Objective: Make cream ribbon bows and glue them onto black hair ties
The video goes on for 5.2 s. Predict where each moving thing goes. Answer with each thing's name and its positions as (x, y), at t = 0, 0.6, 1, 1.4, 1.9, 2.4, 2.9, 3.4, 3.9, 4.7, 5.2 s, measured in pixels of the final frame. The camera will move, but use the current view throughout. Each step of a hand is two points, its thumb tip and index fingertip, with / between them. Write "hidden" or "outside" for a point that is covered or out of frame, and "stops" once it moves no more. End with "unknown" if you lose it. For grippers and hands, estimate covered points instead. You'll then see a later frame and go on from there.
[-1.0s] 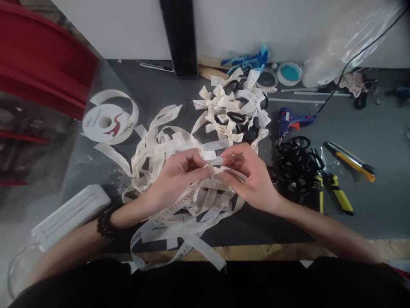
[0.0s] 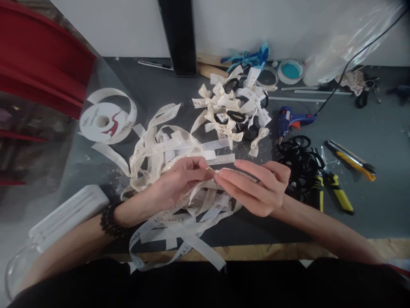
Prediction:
cream printed ribbon bow: (215, 171) (216, 174) (214, 171) (217, 168) (216, 161) (215, 161) (218, 170) (217, 169) (217, 182) (219, 178) (211, 169)
left hand: (214, 171)/(207, 176) (216, 170)/(208, 174) (214, 164)/(209, 168) (217, 172)/(209, 170) (210, 167)/(206, 165) (205, 156)/(200, 158) (219, 174)/(215, 171) (217, 170)/(213, 168) (223, 188)/(222, 189) (228, 185)/(228, 192) (216, 168)/(220, 169)
right hand: (217, 181)/(217, 184) (219, 178)/(215, 180) (225, 169)/(218, 172) (224, 167)/(223, 167) (228, 159)/(230, 162) (227, 162)/(228, 166) (222, 170)/(222, 173) (225, 162)/(226, 168) (217, 177)/(215, 181) (223, 171)/(215, 170) (215, 178)/(214, 167)

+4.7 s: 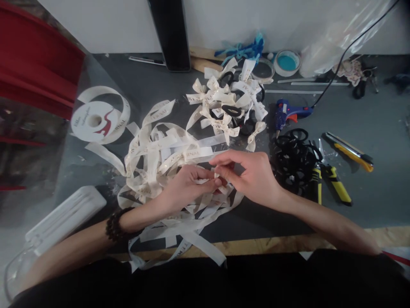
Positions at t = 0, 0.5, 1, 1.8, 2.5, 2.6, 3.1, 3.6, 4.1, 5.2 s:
cream printed ribbon bow: (216, 175) (207, 165) (210, 164) (212, 165) (213, 163) (213, 165) (211, 168) (215, 183) (215, 186) (210, 168)
left hand: (225, 181)/(225, 188) (212, 164)/(216, 165) (214, 165)/(211, 170) (214, 164)/(210, 174) (212, 165)/(208, 172) (213, 166)/(208, 171) (214, 167)/(209, 173) (224, 192)/(213, 198) (228, 198)/(221, 199) (198, 152)/(207, 164)
right hand: (220, 167)/(211, 166) (211, 174)/(211, 163) (217, 168)/(218, 170) (224, 169)/(226, 171) (222, 164)/(224, 167) (220, 168)/(220, 169) (220, 170)/(223, 172) (214, 174)/(213, 182) (217, 170)/(211, 180) (220, 158)/(220, 149)

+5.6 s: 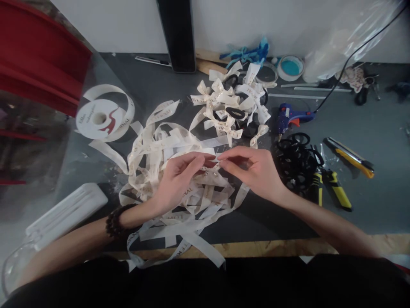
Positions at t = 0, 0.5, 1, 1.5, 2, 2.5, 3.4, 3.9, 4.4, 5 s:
cream printed ribbon bow: (215, 164) (216, 168) (217, 167) (217, 167) (216, 168) (215, 177) (214, 170) (214, 173) (218, 174) (219, 168)
left hand: (206, 158)/(214, 159) (213, 167)/(215, 167) (211, 168)/(215, 165) (216, 168)/(213, 168) (216, 170)/(207, 170) (223, 185)/(204, 175) (219, 176)/(212, 160) (216, 177)/(213, 159) (221, 182)/(214, 163) (214, 172)/(216, 168)
right hand: (221, 163)/(218, 161) (221, 168)/(215, 157) (226, 165)/(217, 163) (225, 165)/(214, 167) (226, 165)/(224, 172) (223, 170)/(209, 174) (222, 171)/(211, 168) (218, 172)/(211, 169) (229, 168)/(215, 168) (224, 169)/(215, 160)

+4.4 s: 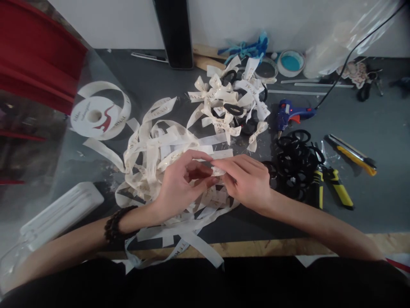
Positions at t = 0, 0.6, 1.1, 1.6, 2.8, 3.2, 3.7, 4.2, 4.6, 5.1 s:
left hand: (218, 180)/(212, 161) (212, 171)/(214, 166) (209, 175)/(208, 175) (217, 175)/(212, 174) (214, 173)/(213, 177) (211, 175)/(211, 176) (207, 173)/(213, 173) (214, 172)/(212, 178) (208, 172)/(209, 175) (213, 175)/(210, 179)
right hand: (226, 166)/(212, 166) (222, 168)/(213, 158) (208, 178)/(214, 168) (218, 164)/(215, 168) (211, 171)/(214, 170) (212, 170)/(213, 169) (215, 169)/(212, 166) (216, 167)/(212, 167) (213, 175)/(211, 168) (216, 170)/(212, 172)

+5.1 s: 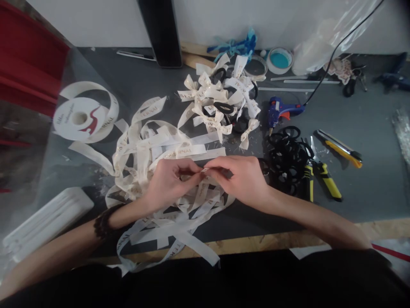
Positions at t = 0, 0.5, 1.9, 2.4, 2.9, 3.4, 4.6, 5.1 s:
left hand: (206, 174)/(202, 179) (208, 169)/(205, 168) (201, 162)/(200, 169) (203, 164)/(207, 164) (204, 167)/(202, 166) (200, 172)/(205, 172) (207, 174)/(200, 158) (203, 170)/(202, 153)
right hand: (208, 169)/(205, 171) (210, 160)/(207, 160) (206, 168)/(208, 156) (206, 169)/(208, 153) (205, 170)/(208, 160) (207, 167)/(207, 168) (206, 168)/(203, 166) (206, 167)/(204, 163)

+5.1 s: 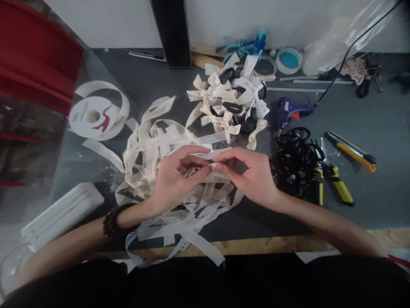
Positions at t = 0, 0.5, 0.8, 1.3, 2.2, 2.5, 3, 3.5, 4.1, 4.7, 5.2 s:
cream printed ribbon bow: (213, 168) (214, 168) (214, 168) (215, 169) (213, 166) (211, 168) (210, 169) (211, 169) (211, 171) (212, 169) (222, 155)
left hand: (212, 169)/(211, 152) (208, 171)/(210, 145) (205, 170)/(206, 142) (214, 171)/(207, 144) (209, 163)/(210, 146) (209, 165)/(207, 158) (210, 163)/(203, 164) (204, 161)/(203, 154) (209, 163)/(209, 160) (200, 155)/(201, 143) (214, 170)/(210, 164)
right hand: (215, 166)/(213, 162) (215, 165)/(215, 165) (216, 165)/(215, 164) (216, 164)/(214, 161) (214, 174)/(215, 154) (213, 174)/(215, 155) (210, 176)/(213, 158) (209, 177)/(215, 157) (211, 177)/(213, 158) (210, 176)/(214, 158) (220, 158)/(230, 143)

